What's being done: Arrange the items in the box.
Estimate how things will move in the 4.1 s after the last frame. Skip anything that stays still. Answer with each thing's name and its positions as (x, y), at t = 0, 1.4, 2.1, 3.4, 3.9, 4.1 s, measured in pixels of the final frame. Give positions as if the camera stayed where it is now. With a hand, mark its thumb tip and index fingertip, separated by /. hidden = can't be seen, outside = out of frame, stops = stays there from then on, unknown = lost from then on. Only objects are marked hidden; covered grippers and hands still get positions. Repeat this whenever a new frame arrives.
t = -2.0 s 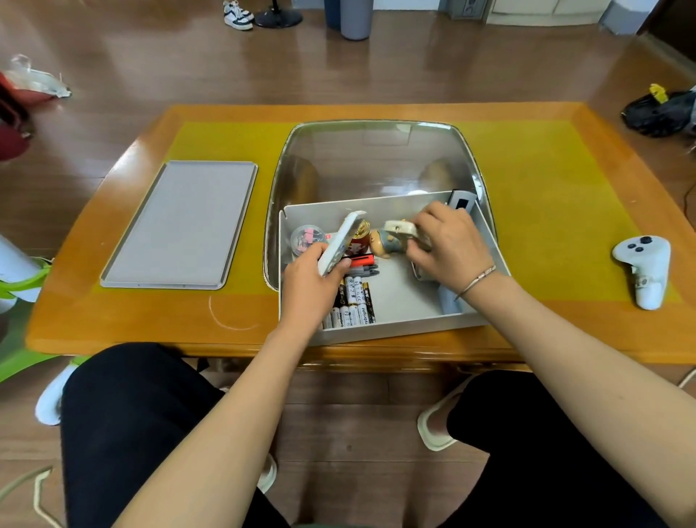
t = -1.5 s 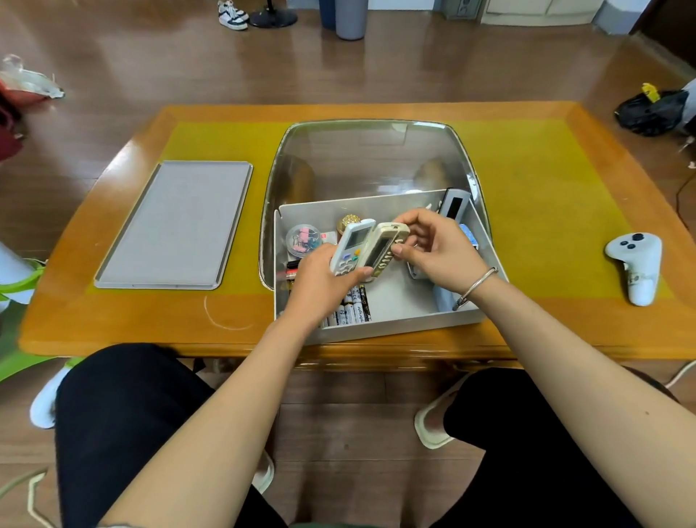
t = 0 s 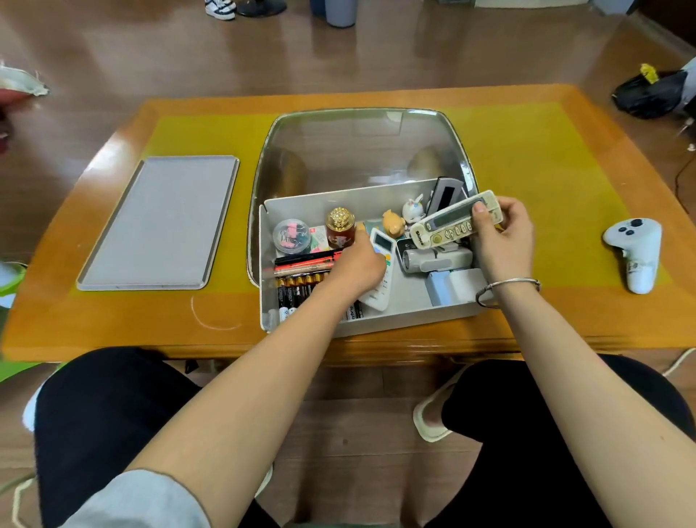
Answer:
beige remote control: (456, 221) (450, 228) (449, 229) (366, 239) (337, 228) (310, 234)
left hand: (375, 254)/(365, 239) (449, 305)/(408, 289) (445, 306)/(412, 288) (276, 265)/(257, 210) (344, 237)/(343, 222) (313, 237)/(306, 224)
right hand: (478, 205)/(483, 201) (469, 211)/(474, 210) (469, 212)/(474, 211) (370, 222)/(377, 217) (350, 222)/(343, 195) (356, 255)/(359, 225)

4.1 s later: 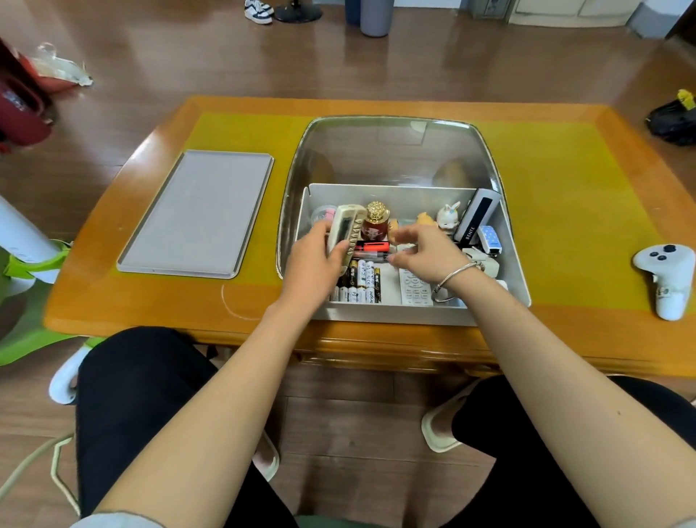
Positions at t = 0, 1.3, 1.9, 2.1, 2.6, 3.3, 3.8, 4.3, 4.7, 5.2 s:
beige remote control: (345, 234) (374, 258) (398, 271) stops
gray mini fan: (483, 262) (483, 262) (483, 262) (483, 262) (483, 262) (483, 262) (495, 262) (445, 232) (409, 226) (385, 225)
small blue patterned box: (489, 240) (489, 240) (489, 240) (489, 240) (489, 240) (489, 240) (492, 238) (490, 258) (484, 260) (466, 259)
left hand: (346, 237)/(340, 224) (367, 244)/(357, 261) (393, 261)/(376, 271) (395, 268)/(375, 273) (385, 271)/(368, 256) (416, 264)/(409, 239) (446, 272)/(444, 246) (399, 230)/(388, 222) (362, 219)/(353, 220) (353, 231)/(336, 223)
right hand: (386, 258)/(390, 229) (418, 260)/(406, 250) (436, 281)/(421, 277) (436, 285)/(424, 278) (421, 289)/(412, 275) (464, 254)/(452, 249) (505, 253)/(492, 237) (504, 244)/(487, 234) (493, 230)/(482, 222) (482, 253)/(485, 248)

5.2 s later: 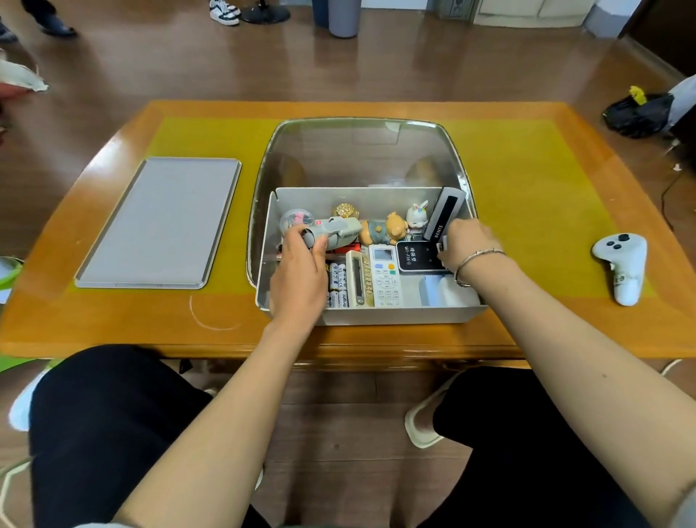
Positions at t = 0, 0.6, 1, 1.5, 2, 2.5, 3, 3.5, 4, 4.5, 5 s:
gray mini fan: (332, 232) (329, 234) (327, 239) (327, 239) (331, 240) (331, 240) (333, 240) (344, 237) (346, 239) (342, 242) (338, 244)
small blue patterned box: (434, 257) (414, 256) (417, 291) stops
gray and black stapler: (444, 213) (444, 213) (444, 213) (444, 213) (444, 213) (444, 213) (444, 213) (442, 215) (439, 217) (431, 249) (431, 261)
right hand: (450, 250)/(453, 245) (408, 250)/(415, 240) (405, 278)/(417, 277) (414, 283)/(412, 274) (412, 291)/(409, 284) (406, 300)/(411, 287) (420, 253)/(424, 241) (440, 216)/(454, 188) (441, 217)/(452, 201) (443, 253)/(428, 237) (443, 256)/(433, 252)

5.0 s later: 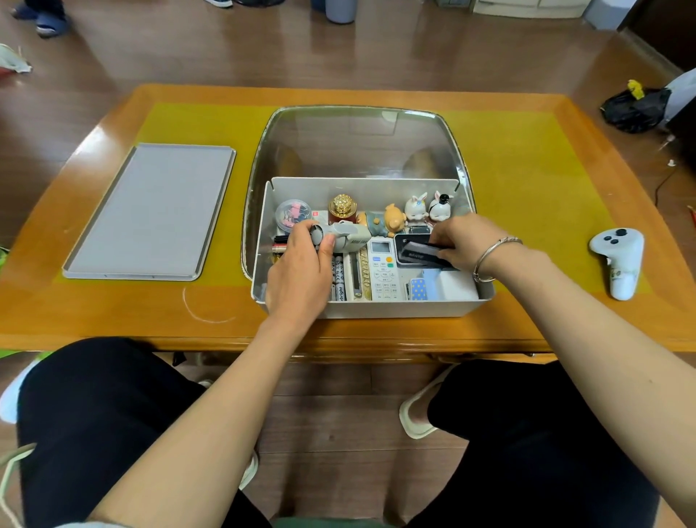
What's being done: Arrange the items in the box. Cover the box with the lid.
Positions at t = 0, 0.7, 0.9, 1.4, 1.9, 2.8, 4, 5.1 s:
gray mini fan: (343, 236) (342, 236) (342, 238) (345, 242) (357, 241) (398, 231) (422, 242) (433, 242)
gray and black stapler: (430, 254) (416, 269) (417, 268) (416, 271) (420, 269) (429, 266) stops
left hand: (329, 232)/(312, 226) (329, 233)/(312, 227) (328, 232)/(311, 227) (325, 230)/(316, 237) (336, 254)/(344, 222) (384, 222)/(377, 220) (347, 234)/(347, 209) (216, 273)/(204, 246)
right hand: (441, 249)/(431, 245) (427, 264)/(394, 258) (432, 262)/(404, 259) (410, 262)/(397, 258) (374, 260)/(370, 219) (406, 244)/(406, 219) (414, 261)/(407, 231) (385, 258)/(402, 224)

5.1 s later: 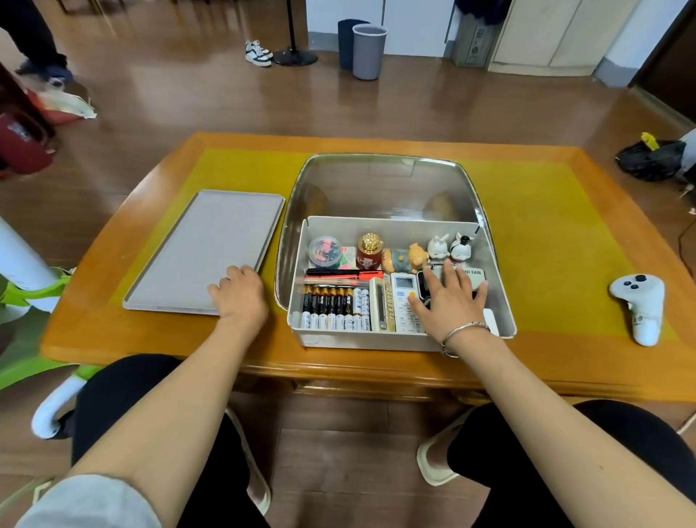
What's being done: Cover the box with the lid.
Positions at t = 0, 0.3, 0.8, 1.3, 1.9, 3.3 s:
gray rectangular lid: (209, 249) (210, 224) (301, 134) (444, 129) (430, 190) (398, 275)
left hand: (252, 299)/(243, 274) (238, 249)/(243, 230) (253, 159)/(275, 137) (362, 103)/(364, 92) (340, 118)/(329, 111) (314, 252)/(293, 248)
right hand: (410, 292)/(426, 261) (412, 290)/(427, 260) (449, 249)/(467, 214) (532, 158)/(576, 145) (547, 189)/(534, 220) (491, 280)/(502, 276)

